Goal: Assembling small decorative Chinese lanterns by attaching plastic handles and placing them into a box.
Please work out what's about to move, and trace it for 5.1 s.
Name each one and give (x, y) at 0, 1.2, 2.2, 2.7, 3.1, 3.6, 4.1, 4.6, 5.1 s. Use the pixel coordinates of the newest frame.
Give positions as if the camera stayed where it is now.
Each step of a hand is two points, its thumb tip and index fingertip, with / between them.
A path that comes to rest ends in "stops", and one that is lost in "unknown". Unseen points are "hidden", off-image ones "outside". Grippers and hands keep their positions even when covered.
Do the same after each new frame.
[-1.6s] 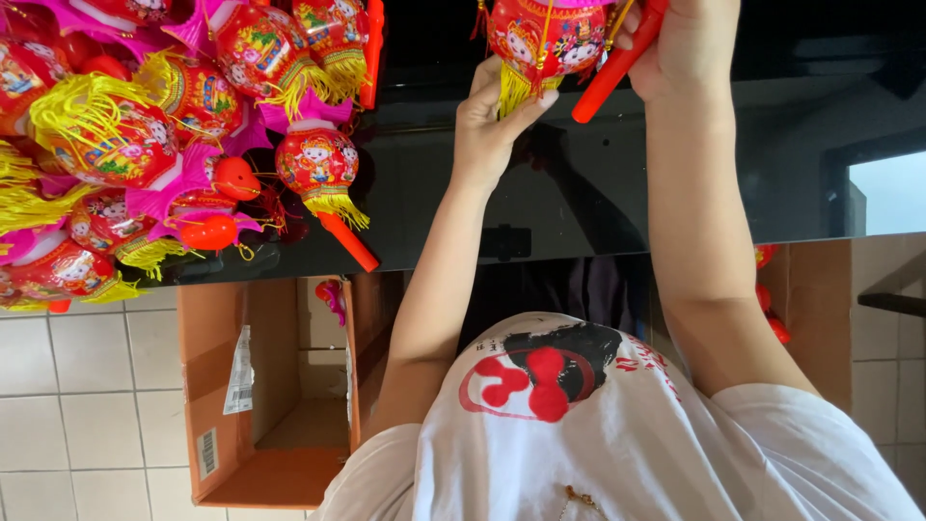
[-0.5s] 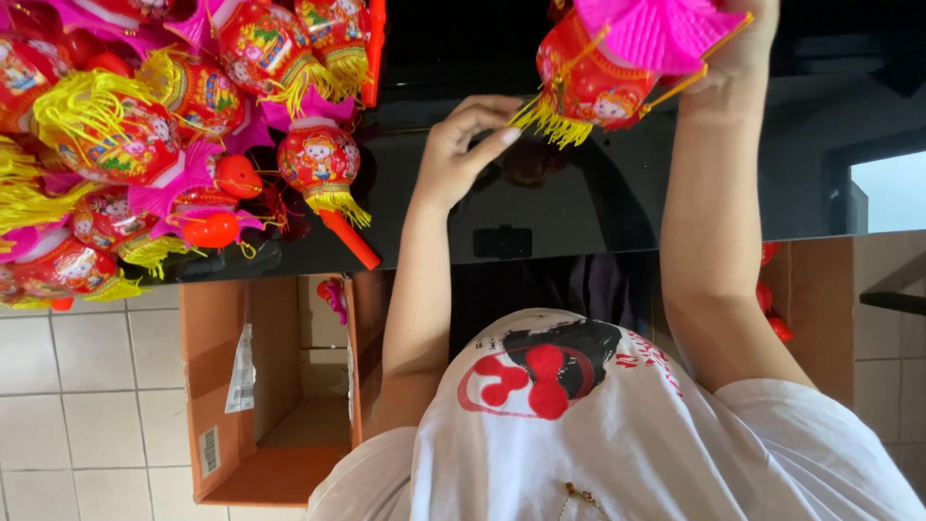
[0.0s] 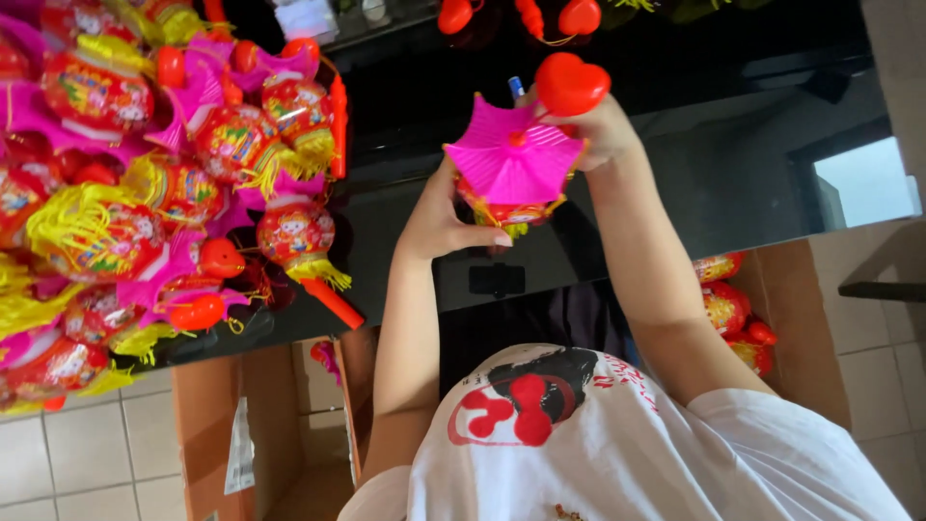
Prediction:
red lantern with pink roof and yellow tassel: (514, 171) (461, 156) (451, 146) (479, 150) (537, 140) (561, 169) (569, 131) (555, 102) (544, 87)
red plastic handle tube: hidden (539, 188) (537, 163) (529, 176) hidden hidden hidden hidden (554, 158)
left hand: (508, 237)/(489, 151) (469, 202)/(450, 143) (467, 193)/(438, 139) (467, 206)/(454, 148) (404, 171)/(411, 153) (453, 174)/(456, 161) (424, 182)/(412, 159) (481, 176)/(468, 164) (468, 161)/(471, 151)
right hand: (547, 119)/(539, 104) (522, 154)/(503, 134) (500, 171)/(509, 103) (499, 195)/(494, 133) (517, 185)/(509, 125) (556, 188)/(549, 139) (601, 200)/(591, 158) (579, 164)/(565, 120) (559, 131)/(540, 92)

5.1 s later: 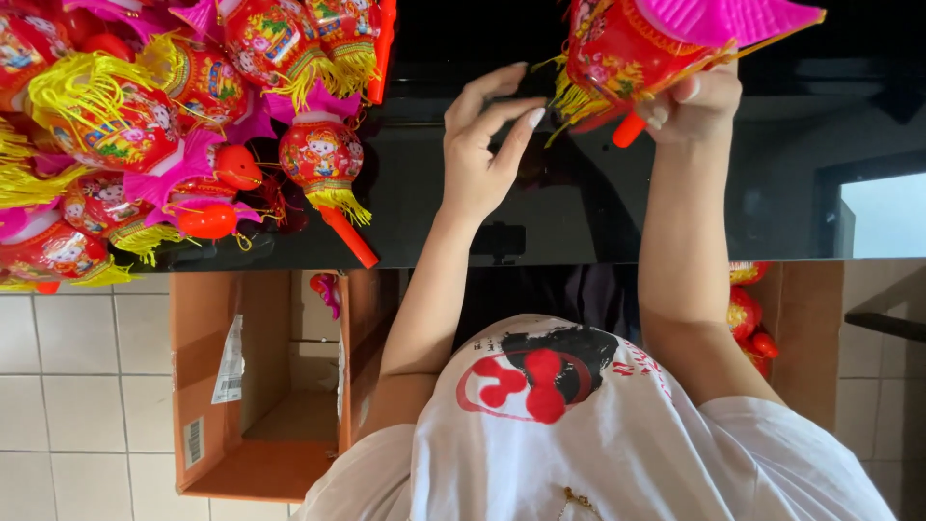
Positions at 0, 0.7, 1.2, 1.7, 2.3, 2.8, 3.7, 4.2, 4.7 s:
red lantern with pink roof and yellow tassel: (644, 41) (594, 39) (565, 38) (503, 35) (486, 60) (466, 72) (485, 74) (491, 76) (508, 69)
red plastic handle tube: (632, 126) (627, 108) (623, 81) (621, 95) (647, 70) (611, 67) (604, 61) (605, 67) (606, 56)
left hand: (536, 112)/(542, 101) (515, 116)/(458, 51) (519, 108)/(434, 29) (529, 71)/outside (438, 72)/(451, 83) (412, 76)/(441, 61) (446, 80)/(469, 71) (456, 94)/(464, 75) (475, 93)/(483, 56)
right hand: (647, 96)/(637, 45) (607, 74)/(650, 3) (564, 69)/outside (582, 64)/(592, 72) (656, 60)/(618, 20) (586, 73)/(575, 62) (625, 57)/(582, 84) (621, 68)/(580, 80) (602, 85)/(577, 43)

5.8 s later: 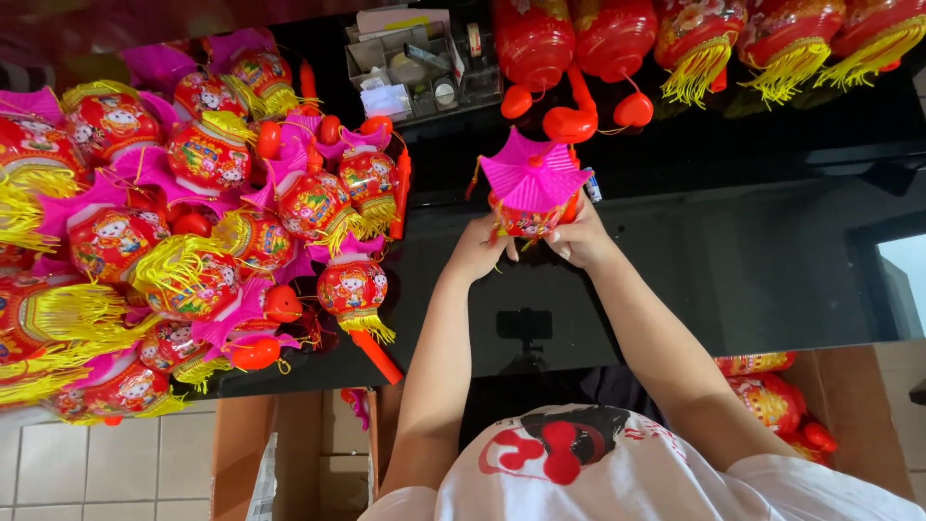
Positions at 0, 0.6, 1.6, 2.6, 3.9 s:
red lantern with pink roof and yellow tassel: (532, 191) (549, 184) (563, 188) (556, 192) (512, 189)
left hand: (512, 232)/(519, 244) (502, 232)/(488, 171) (467, 205)/(457, 165) (484, 204)/(482, 171) (508, 222)/(505, 184)
right hand: (544, 238)/(547, 188) (567, 228)/(554, 186) (573, 231)/(552, 192) (558, 234)/(562, 175) (528, 227)/(524, 198)

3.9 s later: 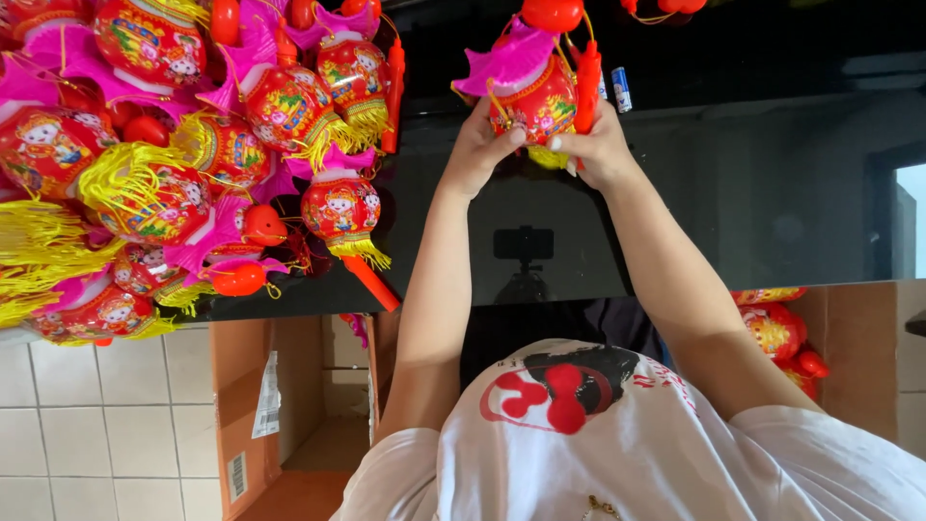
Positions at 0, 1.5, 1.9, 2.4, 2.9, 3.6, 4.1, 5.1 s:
red lantern with pink roof and yellow tassel: (530, 90) (600, 54) (531, 84) (491, 86) (490, 91) (508, 89) (535, 114) (471, 72)
red plastic handle tube: (586, 98) (597, 135) (591, 92) (557, 119) (630, 91) (578, 99) (602, 119) (579, 132)
left hand: (522, 133)/(520, 83) (552, 136)/(558, 126) (536, 147)/(511, 75) (508, 131)/(484, 77) (489, 152)/(449, 67) (502, 137)/(487, 81) (494, 141)/(514, 102) (502, 114)/(438, 71)
right hand: (546, 140)/(542, 103) (625, 100)/(571, 97) (548, 142)/(542, 131) (515, 155)/(517, 147) (634, 110)/(605, 83) (567, 113)/(554, 96) (573, 146)/(572, 130) (542, 133)/(561, 91)

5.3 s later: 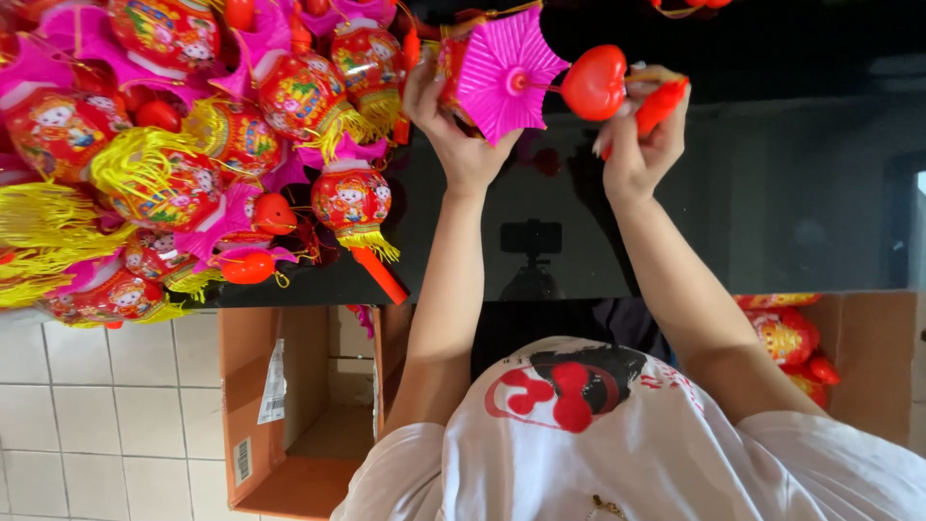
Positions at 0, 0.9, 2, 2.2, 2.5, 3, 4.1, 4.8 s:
red lantern with pink roof and yellow tassel: (492, 75) (530, 100) (442, 115) stops
red plastic handle tube: (651, 113) (608, 118) (600, 102) (596, 102) (595, 110) (578, 96) (585, 79) (582, 74)
left hand: (530, 101)/(437, 74) (489, 103)/(524, 91) (560, 52)/(602, 54) (560, 71)/(580, 32) (572, 72)/(594, 52) (559, 69)/(569, 48) (541, 60)/(547, 45) (530, 46)/(531, 49)
right hand: (627, 99)/(629, 93) (606, 128)/(586, 112) (612, 69)/(588, 126) (602, 72)/(582, 133) (597, 82)/(570, 110) (584, 98)/(568, 98) (619, 78)/(610, 82) (604, 90)/(607, 69)

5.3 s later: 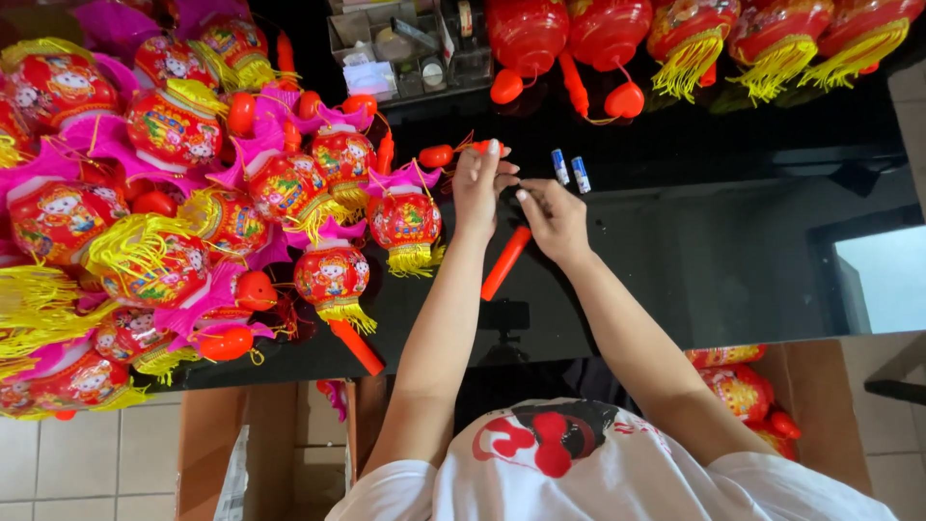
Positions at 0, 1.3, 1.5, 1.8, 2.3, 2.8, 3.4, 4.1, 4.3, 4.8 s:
red plastic handle tube: (505, 263) (519, 158) (523, 159) (532, 170) (528, 183) (530, 182) (532, 171) (529, 181) stops
blue and white battery: (560, 166) (556, 164) (570, 130) (589, 150) hidden hidden hidden hidden hidden hidden
blue and white battery: (580, 174) (580, 174) (580, 174) (580, 174) (580, 174) (582, 138) (557, 137) (519, 155) (507, 161) hidden
left hand: (494, 144)/(493, 153) (501, 159)/(488, 165) (506, 162)/(489, 168) (516, 173)/(491, 172) (521, 191)/(500, 183) (525, 189)/(505, 182) (526, 180)/(501, 174) (484, 142)/(495, 136) (492, 145)/(498, 146) (514, 155)/(510, 139)
right hand: (521, 193)/(521, 185) (548, 168)/(562, 158) (567, 141)/(578, 136) (582, 145)/(582, 143) (590, 137)/(590, 120) (591, 129)/(591, 115) (542, 166)/(548, 130) (527, 191)/(523, 175) (522, 192)/(524, 169) (530, 189)/(535, 171)

